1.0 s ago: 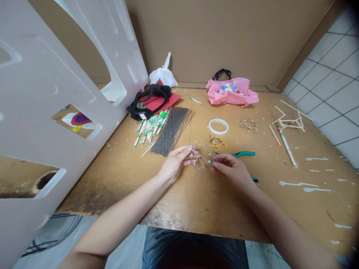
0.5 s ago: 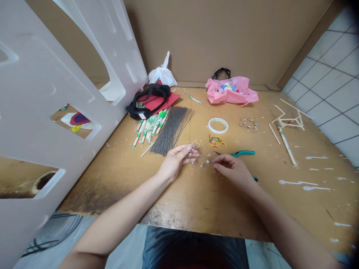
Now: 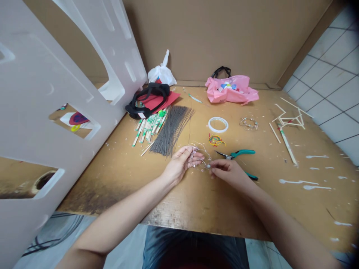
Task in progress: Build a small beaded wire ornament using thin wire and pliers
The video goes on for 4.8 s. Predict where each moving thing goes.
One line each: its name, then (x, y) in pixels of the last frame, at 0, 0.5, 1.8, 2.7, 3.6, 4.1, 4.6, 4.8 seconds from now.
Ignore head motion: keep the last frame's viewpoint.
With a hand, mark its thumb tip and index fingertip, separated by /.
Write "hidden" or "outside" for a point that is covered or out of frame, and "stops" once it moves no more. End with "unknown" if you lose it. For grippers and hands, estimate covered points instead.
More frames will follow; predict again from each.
beaded wire ornament: (201, 158) (200, 159) (201, 158) (203, 156) (205, 160) (203, 159) (205, 179) (205, 174)
left hand: (195, 147)/(196, 150) (193, 147)/(194, 150) (195, 149)/(197, 149) (195, 149)/(199, 151) (194, 150)/(199, 154) (193, 148)/(197, 151) (211, 172)/(210, 170) (206, 162)/(202, 164)
right hand: (211, 171)/(208, 170) (215, 173)/(209, 175) (213, 164)/(211, 153) (217, 159)/(215, 156) (219, 168)/(211, 154) (219, 156)/(216, 160) (213, 165)/(211, 166) (215, 160)/(214, 162)

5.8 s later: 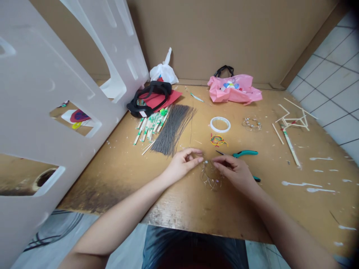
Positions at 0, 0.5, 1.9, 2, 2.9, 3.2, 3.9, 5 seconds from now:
left hand: (204, 160)/(204, 154) (208, 175)/(209, 176) (208, 172)/(206, 171) (209, 173)/(207, 171) (205, 170)/(202, 170) (204, 170)/(203, 170) (206, 172)/(205, 171) (208, 172)/(209, 170)

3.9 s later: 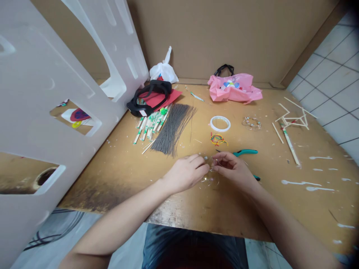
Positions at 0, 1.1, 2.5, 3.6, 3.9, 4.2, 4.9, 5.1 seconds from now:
beaded wire ornament: (210, 172) (213, 173) (211, 173) (209, 174) (209, 176) (209, 179) stops
left hand: (206, 171)/(205, 170) (208, 171)/(209, 169) (203, 162)/(204, 161) (203, 162)/(201, 163) (205, 163)/(203, 165) (206, 166)/(205, 168) (208, 173)/(209, 174) (206, 168)/(208, 170)
right hand: (214, 167)/(213, 159) (216, 167)/(213, 159) (214, 163)/(212, 161) (212, 166)/(210, 163) (212, 167)/(208, 164) (211, 167)/(207, 168) (212, 166)/(208, 166) (211, 165)/(208, 164)

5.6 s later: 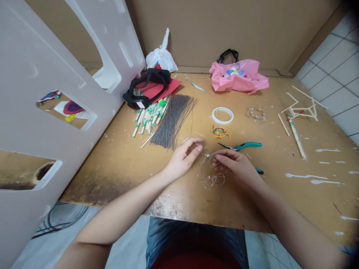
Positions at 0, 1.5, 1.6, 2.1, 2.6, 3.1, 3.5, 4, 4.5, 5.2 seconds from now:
beaded wire ornament: (211, 170) (215, 169) (216, 169) (212, 171) (210, 161) (213, 163) (209, 169) (206, 165) (214, 165) (211, 166)
left hand: (202, 149)/(204, 142) (213, 173)/(215, 144) (209, 169)/(217, 147) (208, 161)/(209, 154) (206, 157)/(204, 140) (210, 163)/(209, 150) (205, 149)/(205, 158) (199, 142)/(198, 152) (217, 178)/(213, 138) (210, 176)/(213, 144)
right hand: (215, 156)/(213, 157) (221, 157)/(218, 148) (221, 158)/(217, 147) (216, 168)/(211, 147) (217, 161)/(213, 141) (215, 162)/(210, 158) (212, 168)/(207, 162) (218, 169)/(209, 159) (220, 155)/(214, 157) (215, 166)/(224, 135)

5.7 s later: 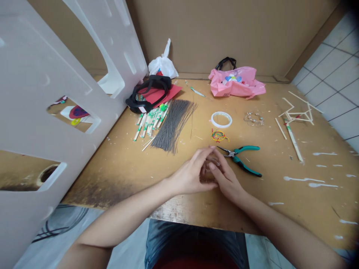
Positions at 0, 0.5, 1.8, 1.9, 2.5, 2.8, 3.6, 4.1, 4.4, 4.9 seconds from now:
beaded wire ornament: (208, 170) (220, 160) (218, 158) (218, 158) (218, 158) (215, 158) (204, 154) (207, 157) (207, 158) (207, 165)
left hand: (216, 184)/(215, 147) (208, 159)/(208, 149) (210, 163)/(208, 162) (210, 162)/(208, 161) (212, 167)/(212, 159) (208, 155)/(208, 159) (203, 151)/(201, 155) (205, 153)/(204, 157) (207, 155)/(205, 154) (207, 168)/(211, 167)
right hand: (210, 164)/(208, 146) (224, 150)/(218, 144) (228, 150)/(223, 145) (228, 150)/(222, 146) (227, 150)/(222, 146) (225, 153)/(219, 146) (214, 165)/(212, 156) (214, 163)/(213, 163) (214, 163)/(214, 165) (212, 167)/(212, 170)

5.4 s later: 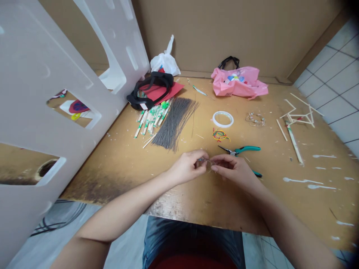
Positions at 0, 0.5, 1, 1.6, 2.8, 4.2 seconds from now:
beaded wire ornament: (206, 162) (205, 158) (207, 160) (207, 160) (206, 162) (207, 176)
teal-handled needle-nose pliers: (236, 152) (236, 152) (236, 152) (236, 152) (236, 152) (247, 165)
left hand: (204, 165)/(208, 163) (206, 160)/(208, 158) (207, 162)/(211, 161) (207, 162)/(210, 160) (200, 161)/(204, 159) (198, 172)/(206, 168)
right hand: (211, 167)/(209, 163) (215, 165)/(209, 161) (215, 164)/(208, 161) (216, 163)/(210, 161) (215, 162)/(213, 163) (265, 173)/(258, 163)

